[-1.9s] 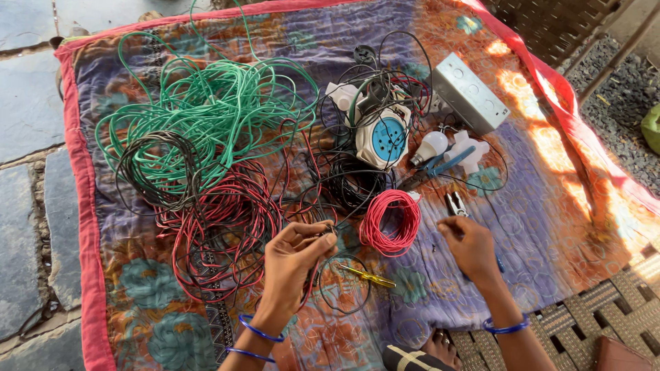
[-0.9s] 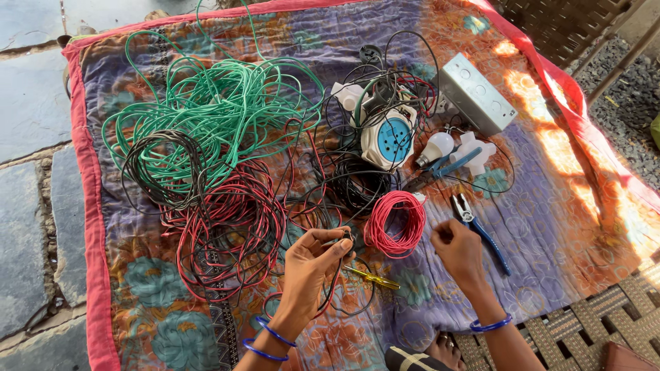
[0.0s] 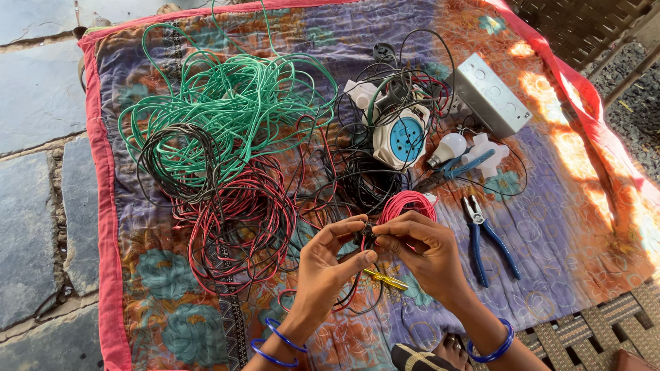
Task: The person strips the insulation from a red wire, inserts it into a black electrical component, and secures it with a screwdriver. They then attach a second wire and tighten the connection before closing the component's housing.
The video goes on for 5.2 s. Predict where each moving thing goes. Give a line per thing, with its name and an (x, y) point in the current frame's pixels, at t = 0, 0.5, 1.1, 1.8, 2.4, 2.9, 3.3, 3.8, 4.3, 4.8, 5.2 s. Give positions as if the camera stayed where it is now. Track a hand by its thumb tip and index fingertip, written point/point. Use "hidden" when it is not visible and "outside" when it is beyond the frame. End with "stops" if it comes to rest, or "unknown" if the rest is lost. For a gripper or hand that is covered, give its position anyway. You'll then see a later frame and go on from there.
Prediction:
small black electrical component with wires attached: (367, 234) (367, 236) (367, 236) (347, 222) (344, 223) (358, 227) (359, 231) stops
left hand: (372, 257)/(362, 226) (377, 259)/(365, 227) (375, 258)/(365, 227) (356, 243)/(344, 213) (351, 242)/(341, 213) (361, 248)/(352, 219) (366, 252)/(357, 220) stops
right hand: (385, 241)/(377, 231) (385, 243)/(377, 230) (377, 244)/(384, 235) (390, 241)/(391, 235) (350, 270)/(352, 265) (373, 236)/(373, 228) (376, 239)/(373, 227) stops

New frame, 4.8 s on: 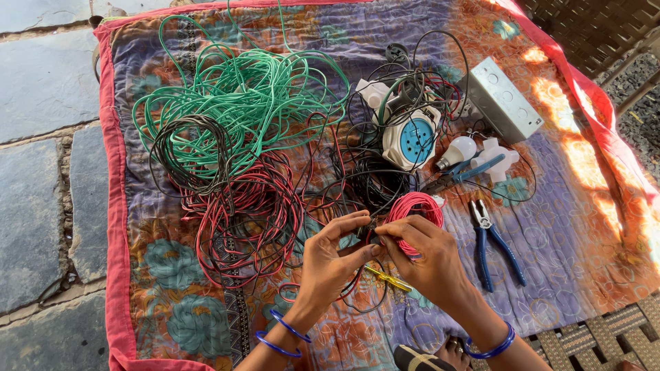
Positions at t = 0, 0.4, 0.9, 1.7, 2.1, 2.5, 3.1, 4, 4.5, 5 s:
small black electrical component with wires attached: (370, 230) (371, 231) (370, 230) (371, 232) (372, 230) (354, 219) (361, 226) (370, 232) stops
left hand: (377, 250)/(369, 219) (378, 251)/(371, 221) (378, 250)/(370, 220) (378, 252)/(370, 221) (378, 251)/(369, 220) (360, 238)/(352, 208) (364, 243)/(357, 213) (380, 251)/(374, 221) stops
right hand: (388, 241)/(382, 229) (387, 239)/(384, 228) (383, 239)/(384, 227) (384, 240)/(386, 231) (379, 243)/(385, 229) (380, 248)/(381, 242) (368, 254)/(370, 249) (385, 238)/(382, 225) stops

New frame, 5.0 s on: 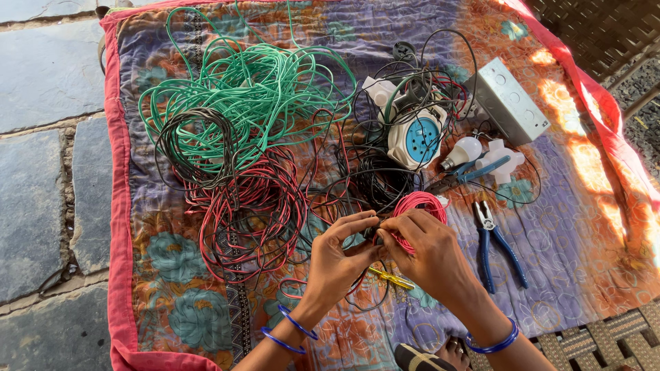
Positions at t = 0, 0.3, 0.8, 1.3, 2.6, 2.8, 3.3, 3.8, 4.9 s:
small black electrical component with wires attached: (373, 231) (373, 231) (365, 219) (363, 220) (365, 226) stops
yellow screwdriver: (390, 276) (390, 276) (382, 274) (440, 224) (411, 233) (411, 232) (413, 230) (421, 222) (413, 236)
left hand: (382, 248)/(379, 220) (382, 248)/(379, 219) (370, 240)/(363, 210) (370, 240)/(361, 208) (374, 244)/(365, 212) stops
right hand: (385, 235)/(387, 226) (383, 230)/(390, 228) (384, 281)/(384, 263) (435, 232)/(438, 214) (418, 245)/(410, 229) (414, 243)/(408, 225) (416, 239)/(419, 225) (427, 234)/(428, 218) (421, 245)/(416, 228)

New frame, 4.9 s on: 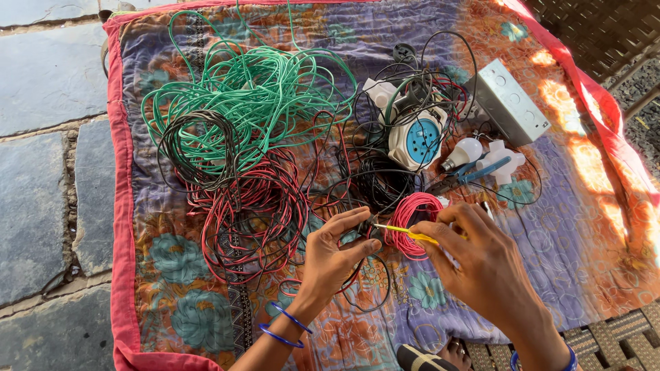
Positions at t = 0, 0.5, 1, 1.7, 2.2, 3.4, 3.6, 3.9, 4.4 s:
right hand: (422, 245)/(417, 227) (416, 244)/(418, 224) (423, 246)/(424, 229) (424, 244)/(424, 229) (419, 248)/(424, 237) (421, 246)/(427, 237) (421, 247)/(427, 237) (421, 246)/(427, 237) (417, 252)/(425, 230)

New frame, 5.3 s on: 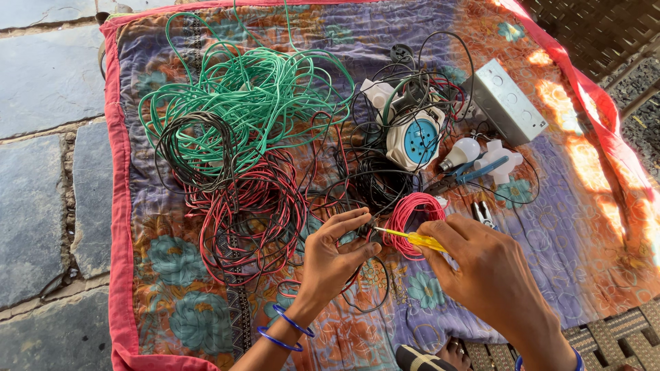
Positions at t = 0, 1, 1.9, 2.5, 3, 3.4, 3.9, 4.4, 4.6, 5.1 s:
right hand: (424, 249)/(424, 232) (419, 244)/(430, 242) (413, 246)/(427, 248) (415, 250)/(418, 232) (416, 251)/(416, 234) (411, 254)/(414, 239) (399, 252)/(410, 242) (408, 242)/(415, 246) (402, 252)/(419, 234) (400, 255)/(415, 248)

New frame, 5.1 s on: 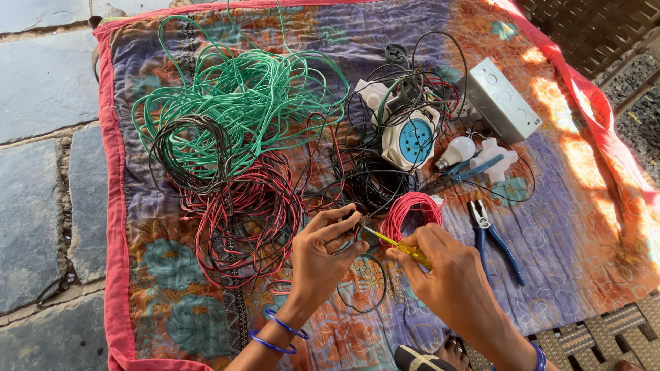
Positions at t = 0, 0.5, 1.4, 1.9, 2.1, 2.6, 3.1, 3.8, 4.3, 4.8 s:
small black electrical component with wires attached: (357, 226) (355, 224) (358, 230) (364, 230) (367, 232) (370, 233) stops
yellow screwdriver: (402, 247) (410, 222) (458, 245) (425, 223) (411, 228) (403, 238) stops
left hand: (364, 244)/(359, 211) (362, 240)/(358, 209) (363, 246)/(358, 217) (369, 248)/(364, 218) (373, 251)/(367, 219) (379, 252)/(372, 219) stops
right hand: (396, 255)/(411, 247) (423, 237)/(424, 234) (448, 249)/(459, 247) (400, 236)/(395, 226) (387, 239)/(384, 227) stops

